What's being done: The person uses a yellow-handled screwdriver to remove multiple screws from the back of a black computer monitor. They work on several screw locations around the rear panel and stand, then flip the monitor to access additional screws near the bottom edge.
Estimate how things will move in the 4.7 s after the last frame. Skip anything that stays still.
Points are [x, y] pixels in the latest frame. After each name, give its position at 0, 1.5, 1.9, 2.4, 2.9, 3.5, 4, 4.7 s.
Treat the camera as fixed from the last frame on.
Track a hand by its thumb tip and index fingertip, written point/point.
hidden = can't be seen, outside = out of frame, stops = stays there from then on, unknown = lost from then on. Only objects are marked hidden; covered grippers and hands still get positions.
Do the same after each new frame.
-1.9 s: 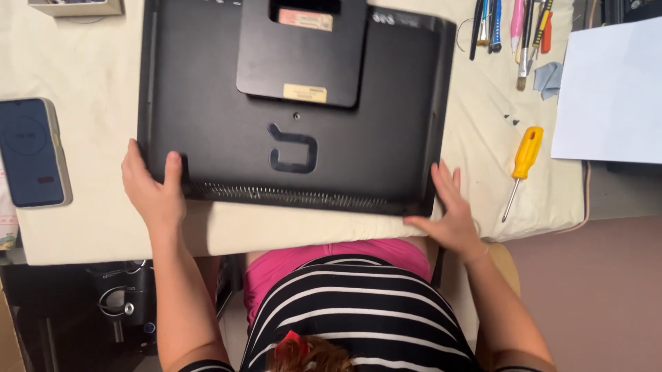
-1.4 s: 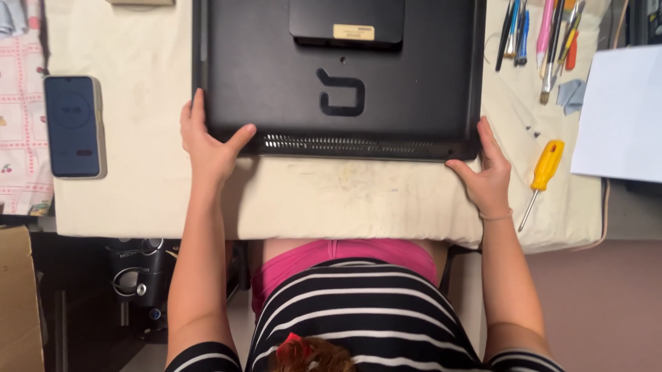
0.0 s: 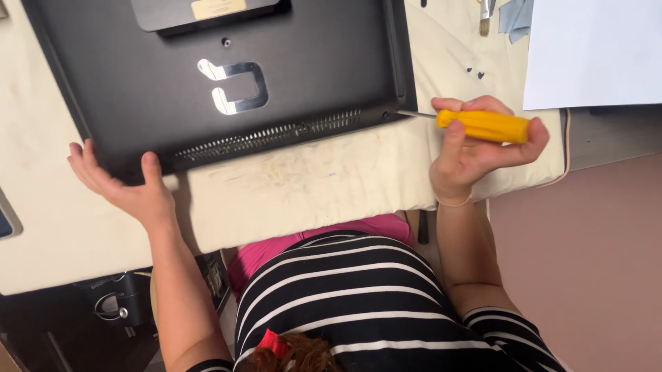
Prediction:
yellow-handled screwdriver: [465, 122] [415, 105] [409, 107] [406, 106] [417, 123] [413, 100] [409, 107] [408, 111]
left hand: [145, 152]/[88, 142] [414, 121]/[425, 52] [417, 128]/[423, 78] [418, 115]/[400, 93] [401, 135]/[395, 137] [426, 120]/[427, 97] [419, 122]/[420, 98] [405, 124]/[417, 110]
right hand: [462, 115]/[533, 121] [412, 108]/[433, 96] [408, 118]/[414, 99] [384, 131]/[417, 99] [406, 94]/[401, 106] [432, 104]/[455, 92] [421, 97]/[449, 97] [398, 117]/[437, 94]

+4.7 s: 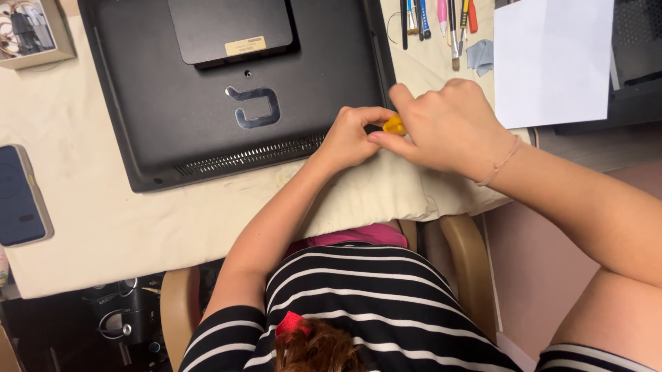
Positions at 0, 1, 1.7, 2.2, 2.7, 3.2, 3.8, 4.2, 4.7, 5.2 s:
yellow-handled screwdriver: [393, 126] [391, 119] [397, 115] [399, 109] [397, 118] [396, 108] [422, 108] [404, 117] [420, 115] [466, 104]
left hand: [391, 136]/[400, 124] [394, 137]/[395, 114] [389, 129]/[397, 107] [389, 126]/[397, 107] [385, 131]/[396, 116] [369, 129]/[376, 81] [345, 121]/[360, 74] [344, 123]/[360, 77] [344, 125]/[361, 77] [387, 137]/[389, 118]
right hand: [383, 126]/[412, 107] [393, 126]/[406, 106] [406, 125]/[392, 82] [386, 123]/[399, 81] [395, 127]/[398, 93] [384, 114]/[413, 79] [412, 104]/[443, 78] [395, 119]/[417, 93] [410, 115]/[436, 89] [477, 93]/[514, 78]

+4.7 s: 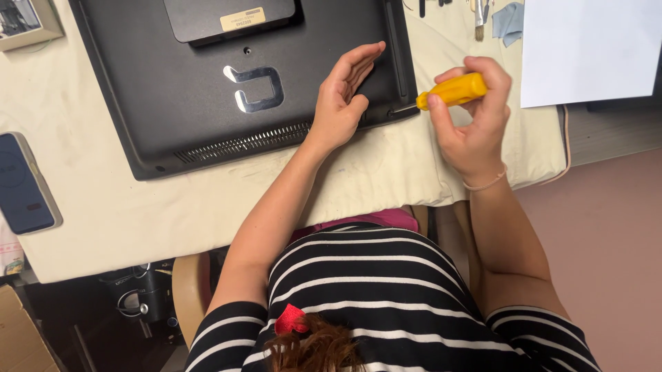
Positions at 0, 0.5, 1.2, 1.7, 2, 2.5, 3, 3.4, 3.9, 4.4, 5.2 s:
yellow-handled screwdriver: [445, 94] [501, 81] [513, 109] [481, 124] [482, 126] [484, 118] [483, 121] [162, 152] [110, 178] [99, 176] [120, 178]
small black screw: hidden [394, 100] [415, 85] [426, 77] [431, 73] stops
left hand: [357, 104]/[377, 49] [405, 118]/[408, 96] [415, 101]/[415, 92] [461, 87]/[470, 67] unknown
right hand: [434, 93]/[466, 63] [515, 68]/[563, 49] [537, 85]/[565, 75] [492, 99]/[509, 81] [491, 101]/[513, 82] [499, 93]/[517, 83] [516, 102]/[515, 100] [164, 145]/[182, 114] [121, 179]/[95, 165] [105, 177]/[84, 160] [96, 186]/[66, 175]

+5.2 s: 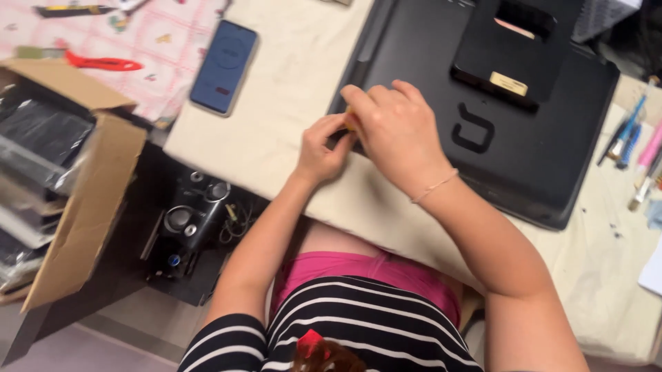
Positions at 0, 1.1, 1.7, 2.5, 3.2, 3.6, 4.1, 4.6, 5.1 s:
yellow-handled screwdriver: [351, 122] [360, 106] [352, 106] [361, 111] [363, 115] [390, 110] [427, 99] [450, 107] [445, 186]
small black screw: hidden hidden hidden hidden hidden [345, 134] [351, 120] hidden hidden
left hand: [354, 131]/[354, 123] [363, 131]/[355, 111] [359, 126]/[355, 108] [373, 125]/[344, 77] [372, 134]/[337, 61] [307, 83]/[304, 70] [349, 133]/[349, 115] [365, 119]/[369, 114] [436, 195]/[445, 203]
right hand: [350, 116]/[348, 95] [345, 113]/[361, 97] [343, 122]/[353, 97] [355, 132]/[352, 129] [354, 132]/[352, 120] [359, 117]/[373, 119] [389, 97]/[402, 100] [409, 123]/[427, 122] [434, 212]/[441, 205]

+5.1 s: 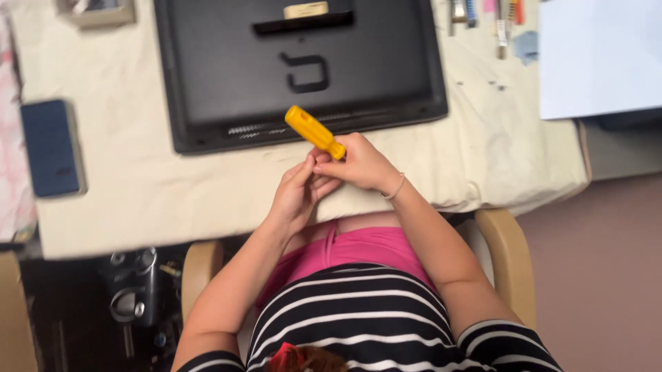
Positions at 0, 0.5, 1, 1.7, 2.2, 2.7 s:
yellow-handled screwdriver: [323, 138] [506, 82] [508, 113] [504, 57] [486, 58] [486, 58]
left hand: [312, 153]/[329, 153] [378, 147]/[390, 143] [172, 137]/[169, 125] [236, 138]/[179, 116] stops
right hand: [312, 170]/[317, 160] [474, 98]/[480, 94] [506, 118]/[515, 126] [505, 62]/[510, 60] [508, 10]/[504, 13] outside/[512, 6]

